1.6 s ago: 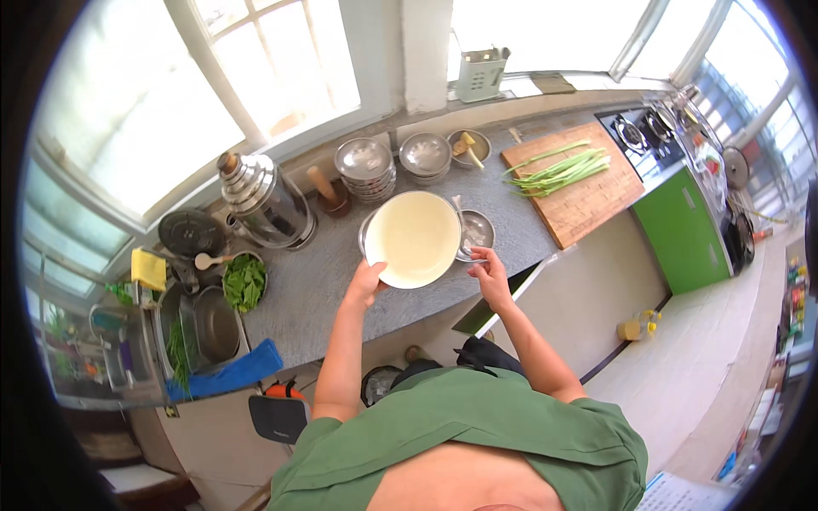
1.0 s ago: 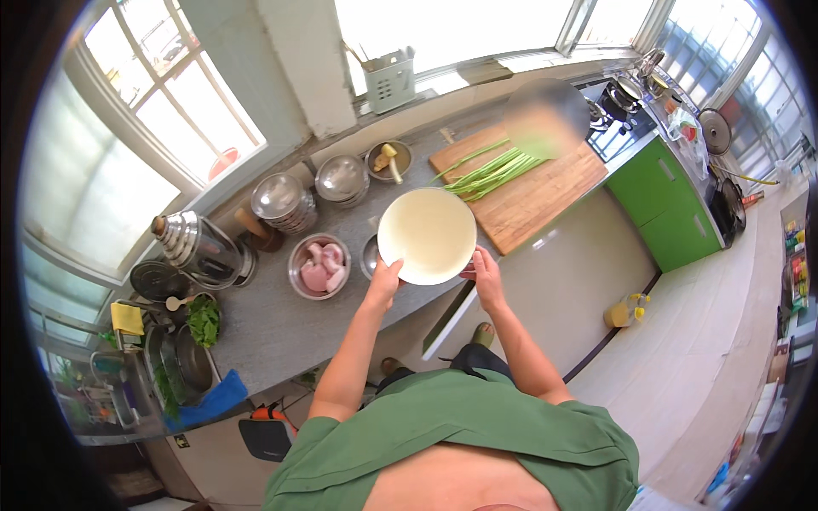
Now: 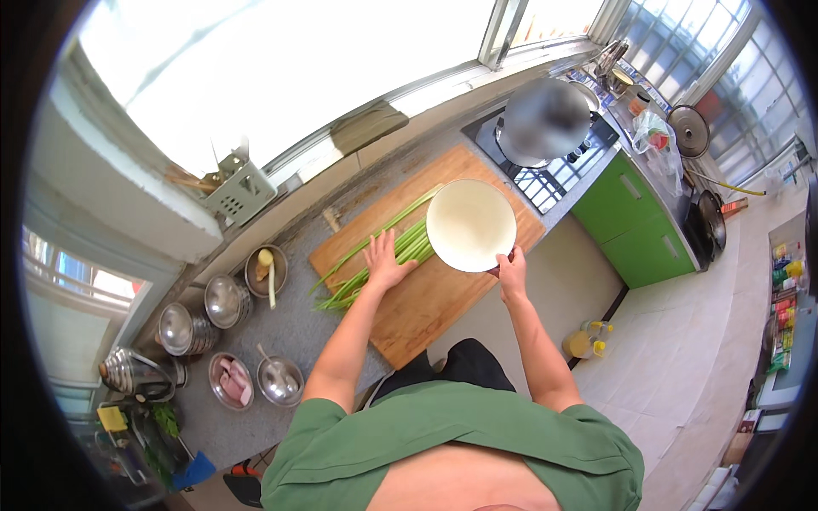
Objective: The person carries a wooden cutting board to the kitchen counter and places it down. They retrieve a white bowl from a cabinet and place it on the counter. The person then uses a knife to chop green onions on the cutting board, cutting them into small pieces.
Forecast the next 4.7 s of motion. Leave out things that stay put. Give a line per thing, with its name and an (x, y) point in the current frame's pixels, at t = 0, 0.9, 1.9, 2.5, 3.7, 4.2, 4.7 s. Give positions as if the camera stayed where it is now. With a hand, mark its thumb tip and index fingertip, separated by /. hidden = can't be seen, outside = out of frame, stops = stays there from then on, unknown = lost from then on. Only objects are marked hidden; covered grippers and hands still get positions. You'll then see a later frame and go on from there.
white bowl: (472, 225) (462, 161) stops
large bunch of green stalks: (381, 266) (414, 269) (394, 265) (379, 238) (358, 251) stops
small bunch of green stalks: hidden hidden (434, 253) (420, 272) (411, 274) stops
left hand: (414, 267)/(387, 233) (437, 282)/(406, 250) (414, 260)/(402, 241) (387, 254)/(380, 229) (400, 279)/(388, 263) (389, 296)/(377, 281) (369, 247)/(369, 246)
right hand: (499, 253)/(500, 245) (473, 199)/(471, 205) (452, 259)/(450, 241) (442, 266)/(440, 251) (441, 258)/(431, 253) (448, 249)/(437, 245) (454, 253)/(436, 240)

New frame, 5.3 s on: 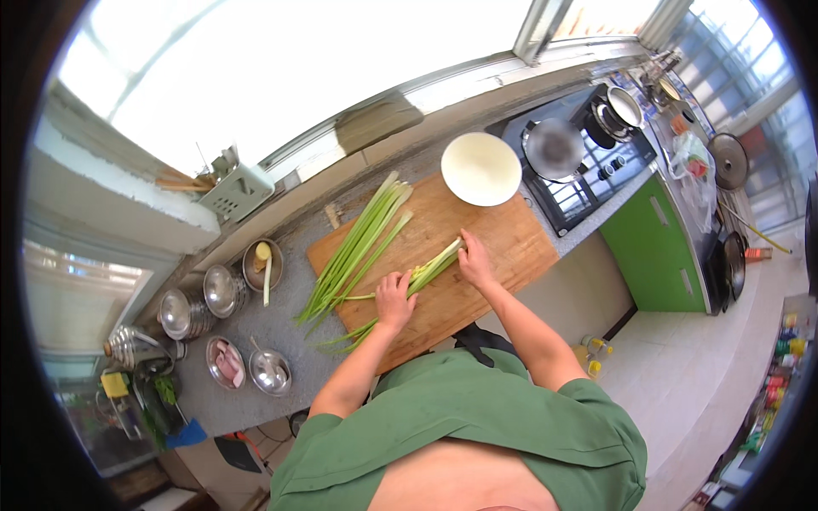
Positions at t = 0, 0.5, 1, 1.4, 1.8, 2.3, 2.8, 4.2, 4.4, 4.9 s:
steel kitchen knife: hidden hidden (657, 139) (657, 139) (657, 139) (653, 138) (657, 135) (518, 263) (494, 247) (478, 244)
left hand: (416, 296)/(409, 273) (453, 283)/(448, 255) (587, 249)/(588, 219) (627, 214)/(628, 188) (652, 185)/(651, 161) (652, 178)/(645, 157) (653, 183)/(646, 162) (526, 290)/(512, 284) (486, 303)/(473, 296) (445, 269)/(439, 260)
right hand: (462, 249)/(464, 229) (482, 252)/(487, 229) (607, 239)/(612, 224) (639, 201)/(643, 191) (652, 169)/(654, 162) (651, 160)/(654, 151) (655, 161)/(659, 147) (550, 265)/(533, 254) (531, 250)/(513, 240) (505, 257)/(490, 243)

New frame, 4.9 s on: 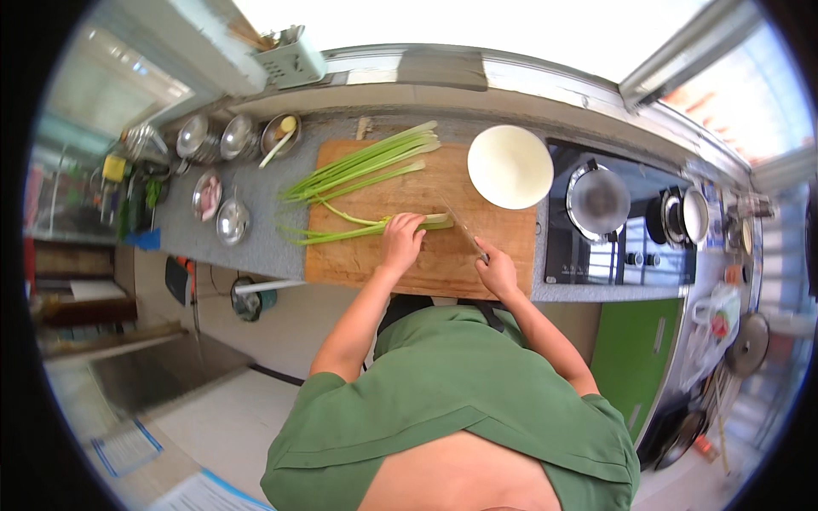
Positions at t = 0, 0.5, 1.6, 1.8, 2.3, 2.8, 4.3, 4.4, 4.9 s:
steel kitchen knife: (464, 231) (452, 224) (459, 221) (459, 224) (459, 224) (447, 224) (447, 218) (447, 218) (469, 227)
small bunch of green stalks: (383, 229) (381, 241) (409, 232) (410, 233) (413, 237) stops
left hand: (422, 232)/(422, 221) (429, 225)/(427, 224) (435, 237)/(434, 227) (437, 235)/(435, 228) (440, 236)/(437, 228) (446, 240)/(451, 225) (444, 243)/(448, 231) (444, 243)/(448, 231) (437, 247)/(437, 233)
right hand: (482, 261)/(479, 240) (463, 268)/(466, 245) (466, 262)/(471, 242) (467, 263)/(471, 243) (467, 261)/(471, 241) (464, 269)/(466, 247) (467, 258)/(465, 245) (466, 258)/(465, 245) (476, 265)/(478, 246)

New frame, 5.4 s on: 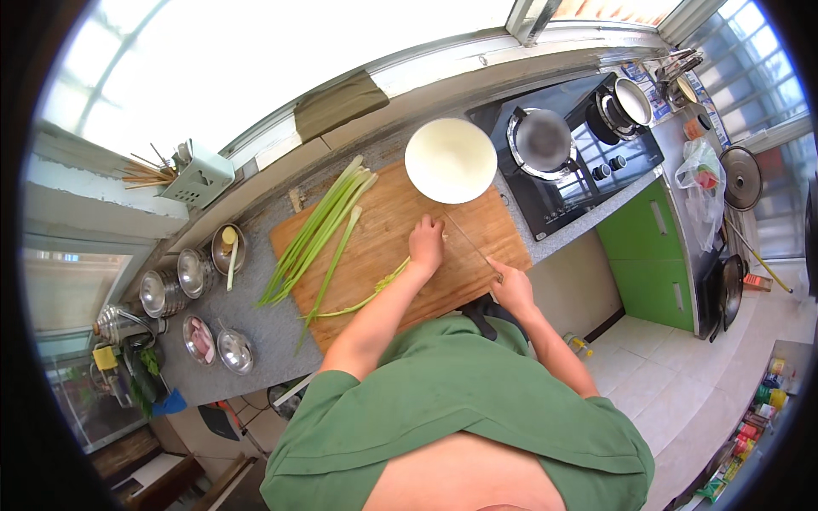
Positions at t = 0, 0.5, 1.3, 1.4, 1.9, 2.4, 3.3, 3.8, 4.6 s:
steel kitchen knife: (470, 243) (477, 242) (348, 306) (343, 308) (331, 314) (298, 389) (255, 426) (279, 389) (422, 265)
left hand: (441, 238)/(442, 228) (437, 248)/(434, 241) (301, 330)/(298, 330) (298, 333)/(295, 333) (293, 349)/(294, 348) (292, 425)/(294, 424) (280, 435)/(282, 430) (271, 378)/(269, 371) (413, 285)/(403, 264)
right hand: (495, 279)/(491, 258) (500, 279)/(494, 258) (380, 309)/(363, 299) (376, 310)/(359, 300) (369, 319)/(354, 308) (328, 382)/(315, 377) (276, 429)/(268, 421) (312, 404)/(302, 388) (443, 301)/(443, 286)

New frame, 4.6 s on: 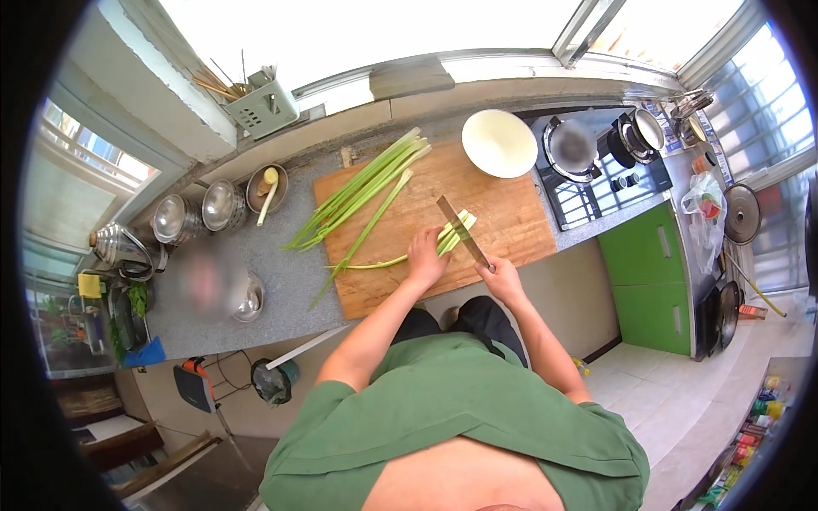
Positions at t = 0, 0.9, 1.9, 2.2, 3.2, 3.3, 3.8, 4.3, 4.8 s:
steel kitchen knife: (461, 230) (482, 213) (476, 230) (461, 257) (440, 271) (439, 272) (450, 250) (472, 236) (505, 220)
small bunch of green stalks: (431, 248) (435, 263) stops
single green stalk: (367, 230) (373, 228) (371, 197) hidden hidden hidden hidden hidden hidden
left hand: (446, 253)/(441, 231) (386, 247)/(377, 239) (425, 263)/(405, 236) (423, 293)/(405, 280) (408, 299)/(404, 294) stops
right hand: (477, 266)/(477, 254) (513, 229)/(506, 220) (509, 230)/(496, 223) (502, 240)/(488, 240) (473, 250)/(468, 254) (471, 250)/(467, 254) (480, 232)/(481, 231) (502, 215)/(501, 214) (537, 198)/(529, 202)

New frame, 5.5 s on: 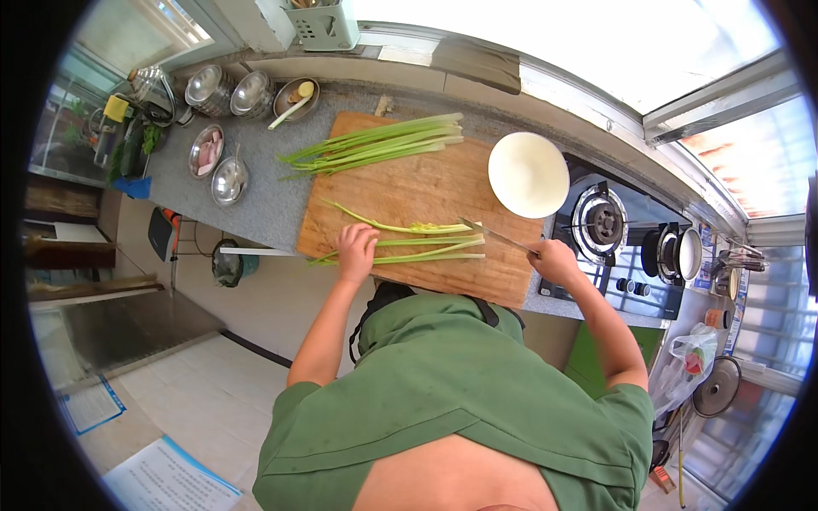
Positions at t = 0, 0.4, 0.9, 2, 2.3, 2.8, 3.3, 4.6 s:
steel kitchen knife: (495, 235) (489, 245) (421, 247) (412, 242) (431, 240) (465, 244) (500, 246) (475, 239)
right hand: (532, 257)/(527, 251) (524, 256)/(517, 249) (460, 248)/(453, 250) (452, 246)/(452, 245) (467, 247)/(467, 244) (503, 247)/(503, 246) (540, 250)/(536, 250) (507, 244)/(499, 238)

